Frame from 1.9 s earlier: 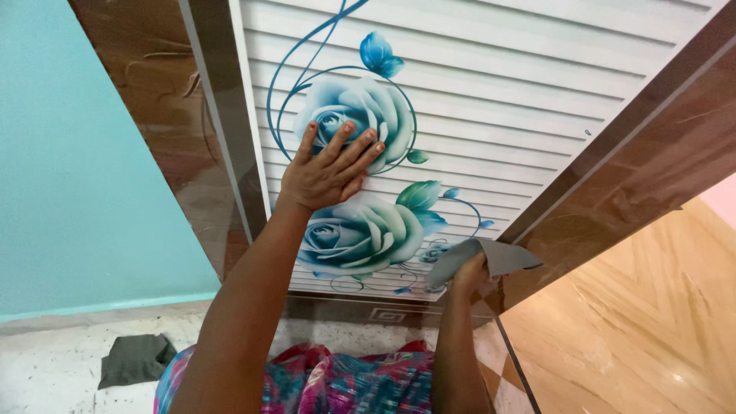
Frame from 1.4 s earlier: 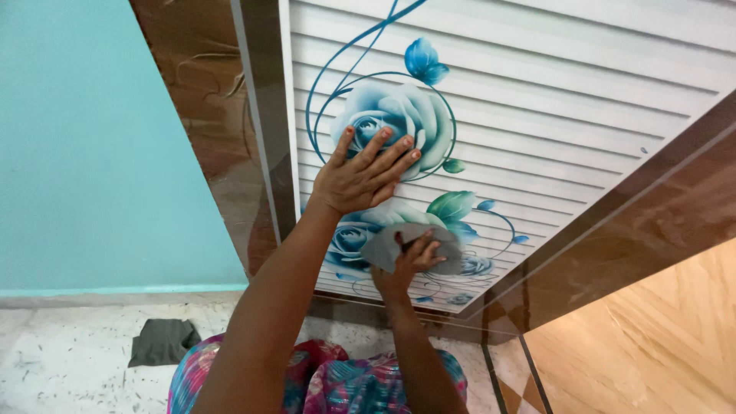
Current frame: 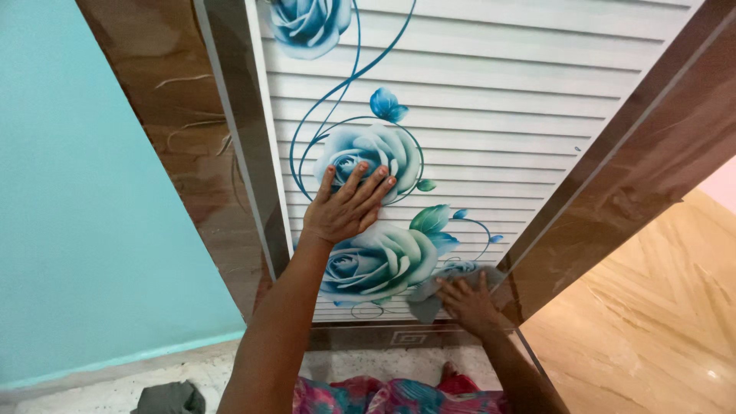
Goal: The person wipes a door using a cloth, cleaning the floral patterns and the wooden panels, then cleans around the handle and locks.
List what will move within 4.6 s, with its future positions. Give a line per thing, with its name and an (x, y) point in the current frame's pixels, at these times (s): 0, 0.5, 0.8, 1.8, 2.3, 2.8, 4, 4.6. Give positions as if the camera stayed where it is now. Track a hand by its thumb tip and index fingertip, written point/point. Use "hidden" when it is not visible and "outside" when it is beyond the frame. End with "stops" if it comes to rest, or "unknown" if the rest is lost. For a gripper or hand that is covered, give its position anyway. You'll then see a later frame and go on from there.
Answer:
grey cleaning cloth: (453, 292) (410, 120) (364, 33) (573, 134) (312, 148) (286, 270) (445, 265) (389, 276)
left hand: (379, 203)/(393, 177) (384, 209)/(396, 182) (382, 207)/(395, 181) (380, 240)/(384, 205) (292, 290)/(296, 286) (241, 292)/(238, 292) (349, 280)/(311, 262) (338, 279)/(308, 263)
right hand: (447, 311)/(438, 290) (378, 158)/(371, 134) (339, 113)/(326, 52) (494, 167)/(563, 84) (262, 193)/(242, 126) (282, 290)/(257, 273) (418, 265)/(452, 247) (368, 303)/(366, 281)

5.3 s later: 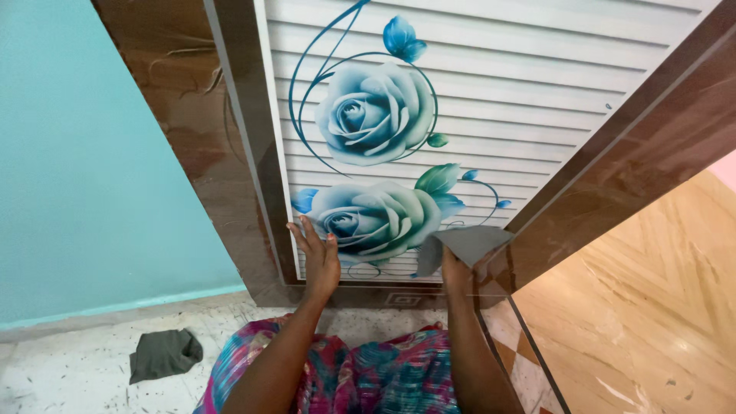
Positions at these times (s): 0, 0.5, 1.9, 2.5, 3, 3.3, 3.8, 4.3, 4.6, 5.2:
grey cleaning cloth: (463, 247) (372, 262) (383, 252) (469, 260) (431, 264) (370, 248) (382, 235) (473, 260) (469, 247) (357, 258)
left hand: (329, 233)/(300, 216) (336, 240)/(304, 216) (342, 245)/(303, 222) (345, 243)/(305, 225) (340, 247)/(304, 225) (336, 246)/(310, 220) (336, 242)/(304, 219) (343, 245)/(303, 221) (344, 248)/(305, 223) (335, 247)/(307, 223)
right hand: (446, 241)/(463, 234) (339, 300)/(335, 262) (361, 262)/(360, 245) (441, 244)/(500, 242) (407, 246)/(465, 247) (336, 278)/(334, 245) (353, 251)/(364, 221) (481, 241)/(505, 246) (452, 238)/(490, 235) (317, 288)/(319, 258)

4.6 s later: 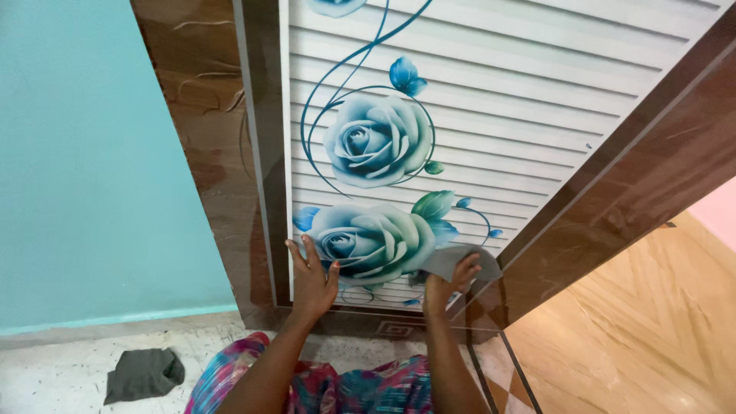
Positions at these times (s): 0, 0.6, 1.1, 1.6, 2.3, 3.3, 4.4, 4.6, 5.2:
grey cleaning cloth: (458, 268) (348, 276) (435, 261) (448, 288) (339, 280) (469, 295) (399, 259) (448, 263) (445, 270)
right hand: (441, 259)/(478, 257) (307, 305)/(311, 274) (411, 248)/(450, 235) (455, 267)/(468, 277) (302, 300)/(315, 268) (469, 274)/(506, 269) (369, 261)/(394, 235) (420, 254)/(465, 240) (414, 264)/(454, 251)

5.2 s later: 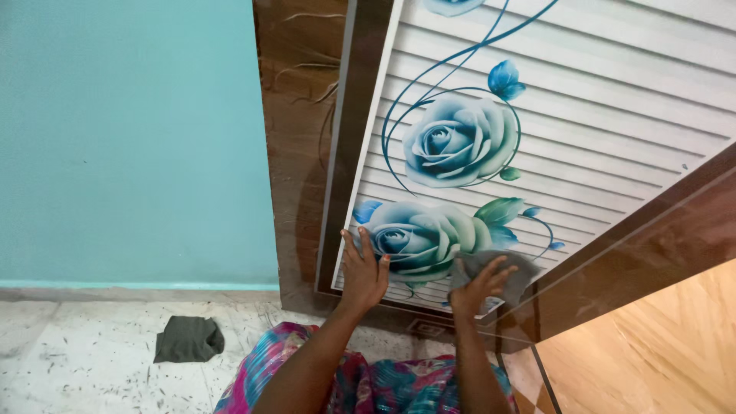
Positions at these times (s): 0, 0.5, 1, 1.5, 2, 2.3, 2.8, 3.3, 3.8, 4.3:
grey cleaning cloth: (492, 276) (398, 267) (464, 263) (518, 292) (433, 277) (429, 265) (523, 280) (509, 295) (418, 279) (461, 269)
right hand: (459, 266)/(503, 258) (369, 285)/(380, 258) (434, 257)/(475, 238) (527, 271)/(557, 286) (396, 281)/(408, 255) (400, 267)/(408, 244) (492, 270)/(550, 267) (488, 281)/(536, 285) (384, 290)/(395, 262) (427, 269)/(460, 251)

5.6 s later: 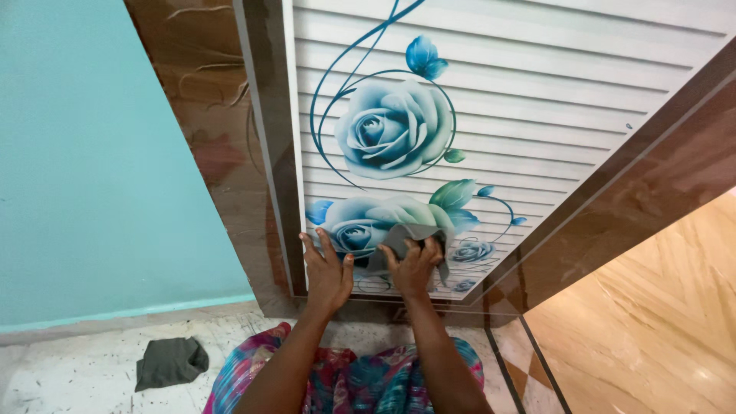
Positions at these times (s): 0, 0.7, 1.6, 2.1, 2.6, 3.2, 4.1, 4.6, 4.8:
grey cleaning cloth: (408, 250) (491, 273) (375, 248) (491, 257) (467, 263) (356, 266) (487, 257) (448, 278) (423, 270)
left hand: (350, 255)/(319, 229) (353, 259)/(318, 236) (341, 253)/(322, 231) (341, 254)/(316, 230) (343, 255)/(319, 230) (333, 252)/(320, 230) (326, 242)/(293, 230) (325, 246)/(297, 228) (324, 247)/(298, 228)
right hand: (381, 247)/(411, 236) (477, 262)/(521, 254) (343, 264)/(349, 240) (457, 238)/(512, 242) (453, 246)/(490, 252) (318, 298)/(330, 260) (461, 247)/(504, 251) (449, 265)/(447, 277) (413, 259)/(423, 263)

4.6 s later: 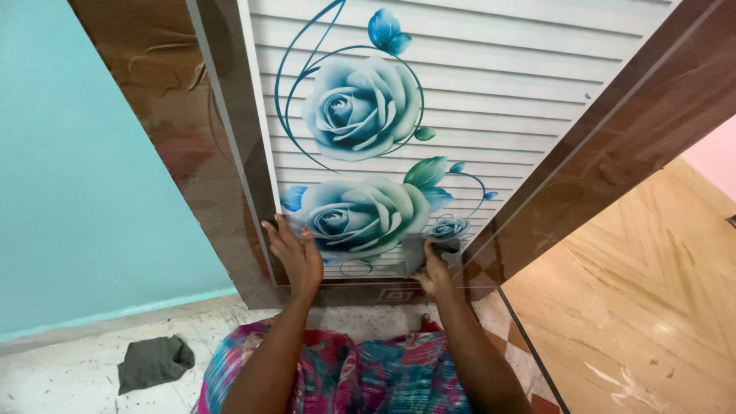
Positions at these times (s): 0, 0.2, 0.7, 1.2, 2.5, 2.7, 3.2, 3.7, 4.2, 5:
grey cleaning cloth: (428, 254) (404, 249) (341, 246) (407, 226) (380, 244) (341, 253) (354, 230) (430, 222) (467, 243) (355, 241)
right hand: (428, 242)/(427, 254) (393, 239)/(403, 242) (316, 277)/(324, 236) (367, 245)/(402, 209) (353, 257)/(402, 234) (330, 279)/(325, 244) (318, 247)/(322, 216) (408, 217)/(452, 199) (464, 230)/(500, 236) (330, 255)/(330, 224)

